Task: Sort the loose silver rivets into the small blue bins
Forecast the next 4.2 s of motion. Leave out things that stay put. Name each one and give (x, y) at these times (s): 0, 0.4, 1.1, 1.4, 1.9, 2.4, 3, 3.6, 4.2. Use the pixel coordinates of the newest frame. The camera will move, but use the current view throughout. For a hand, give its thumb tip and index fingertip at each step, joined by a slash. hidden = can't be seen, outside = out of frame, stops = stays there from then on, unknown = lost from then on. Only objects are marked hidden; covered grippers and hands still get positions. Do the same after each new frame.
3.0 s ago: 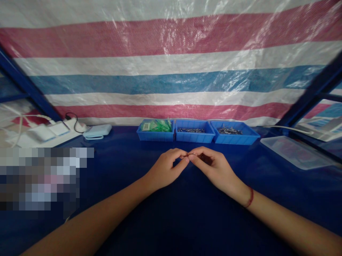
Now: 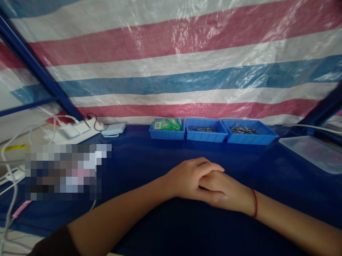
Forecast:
small blue plastic bin: (167, 131) (168, 130) (166, 143) (167, 142) (182, 161) (238, 158) (227, 153) (285, 126) (161, 99)
bunch of small green plastic bags: (168, 124) (171, 124) (168, 137) (169, 138) (181, 157) (214, 161) (203, 170) (222, 171) (207, 174)
left hand: (227, 203)/(226, 172) (181, 142)/(178, 130) (174, 152)/(165, 144) (169, 156)/(169, 129) (175, 176)/(184, 143) (215, 186)/(201, 141) (213, 187)/(209, 152) (210, 181)/(202, 145) (155, 127)/(157, 122)

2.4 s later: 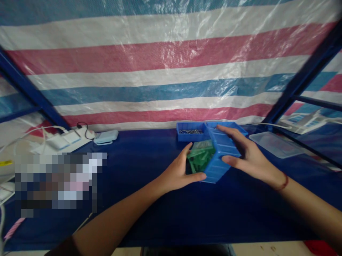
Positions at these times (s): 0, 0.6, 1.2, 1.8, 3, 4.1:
small blue plastic bin: (217, 154) (210, 150) (240, 131) (156, 109) (160, 133) (160, 133)
bunch of small green plastic bags: (201, 157) (193, 166) (207, 164) (197, 168) (196, 164) (200, 165)
left hand: (203, 177)/(191, 143) (202, 178)/(197, 151) (199, 173)/(192, 146) (152, 133)/(152, 129) (167, 143)/(165, 132) (212, 210)/(214, 173)
right hand: (219, 156)/(218, 127) (204, 165)/(207, 128) (229, 141)/(246, 90) (203, 140)/(221, 110) (200, 178)/(191, 153) (203, 149)/(200, 140)

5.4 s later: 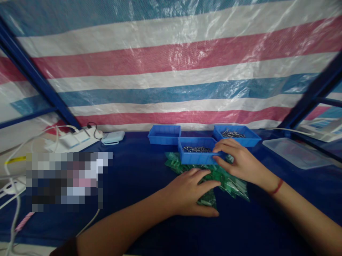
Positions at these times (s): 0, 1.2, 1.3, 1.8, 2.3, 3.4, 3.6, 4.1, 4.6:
small blue plastic bin: (199, 151) (227, 141) (235, 140) (241, 150) (226, 150) (204, 150) (204, 150) stops
bunch of loose silver rivets: (197, 149) (229, 137) (232, 136) (223, 156) (209, 156) hidden hidden hidden hidden
left hand: (220, 221)/(220, 184) (215, 213)/(213, 181) (215, 212)/(211, 176) unknown
right hand: (215, 156)/(213, 153) (238, 144)/(241, 124) (246, 141)/(250, 120) (245, 146)/(245, 127) (220, 159)/(235, 125) (206, 172)/(213, 133) (207, 171)/(211, 134) (209, 173)/(210, 136) (210, 173)/(208, 139)

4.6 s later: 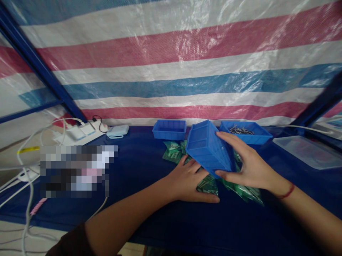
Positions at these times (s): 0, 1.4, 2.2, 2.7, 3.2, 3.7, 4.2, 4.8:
small blue plastic bin: (209, 148) (209, 147) (208, 147) (210, 143) hidden hidden (219, 130) (206, 119)
left hand: (219, 206)/(218, 166) (222, 204)/(217, 167) (221, 204)/(217, 165) (221, 203)/(217, 168) (219, 172)/(212, 151) (217, 165)/(194, 136) (206, 161)/(191, 138) (165, 135)/(165, 129)
right hand: (216, 169)/(216, 134) (219, 167)/(219, 133) (219, 166)/(221, 132) (221, 163)/(226, 131) (237, 148)/(282, 114) (223, 154)/(230, 128) (230, 150)/(250, 125) (214, 128)/(211, 125)

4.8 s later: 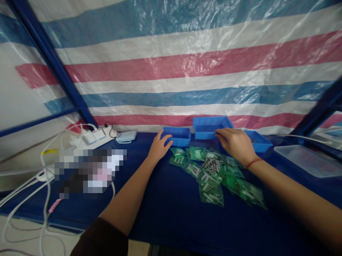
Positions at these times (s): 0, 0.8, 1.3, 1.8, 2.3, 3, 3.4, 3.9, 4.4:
small blue plastic bin: (212, 127) (208, 136) stops
small blue plastic bin: (254, 142) (254, 142) (253, 141) (252, 140) (243, 147) (232, 148) (229, 148) (220, 147) (211, 153)
bunch of loose silver rivets: hidden hidden hidden (249, 138) (237, 153) (221, 159) (219, 159) (212, 162) (207, 174)
left hand: (171, 141)/(171, 136) (173, 138)/(171, 129) (220, 182)/(220, 163) (214, 172)/(219, 167) (212, 172)/(216, 156) (215, 174)/(215, 157) (215, 174)/(214, 157) (215, 175)/(212, 158) (214, 178)/(216, 165)

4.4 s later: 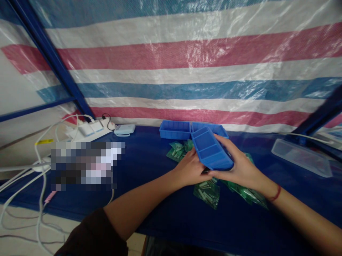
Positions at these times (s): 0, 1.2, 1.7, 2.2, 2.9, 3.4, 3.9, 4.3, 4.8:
small blue plastic bin: (212, 149) (208, 158) (214, 154) (220, 149) (231, 140) (299, 122) (284, 128) (256, 132) (246, 134)
bunch of loose silver rivets: (206, 171) hidden hidden (217, 179) (218, 171) (207, 159) stops
left hand: (214, 174)/(216, 162) (202, 158)/(220, 153) (215, 181)/(217, 168) (218, 178)/(219, 164) (224, 181)/(223, 162) (236, 225)/(240, 200) (236, 221)/(241, 200) stops
right hand: (210, 172)/(213, 136) (210, 178)/(207, 144) (216, 174)/(214, 140) (219, 169)/(222, 135) (225, 160)/(234, 126) (304, 121)/(298, 119) (290, 127)/(284, 125) (255, 133)/(253, 136) (251, 137)/(254, 142)

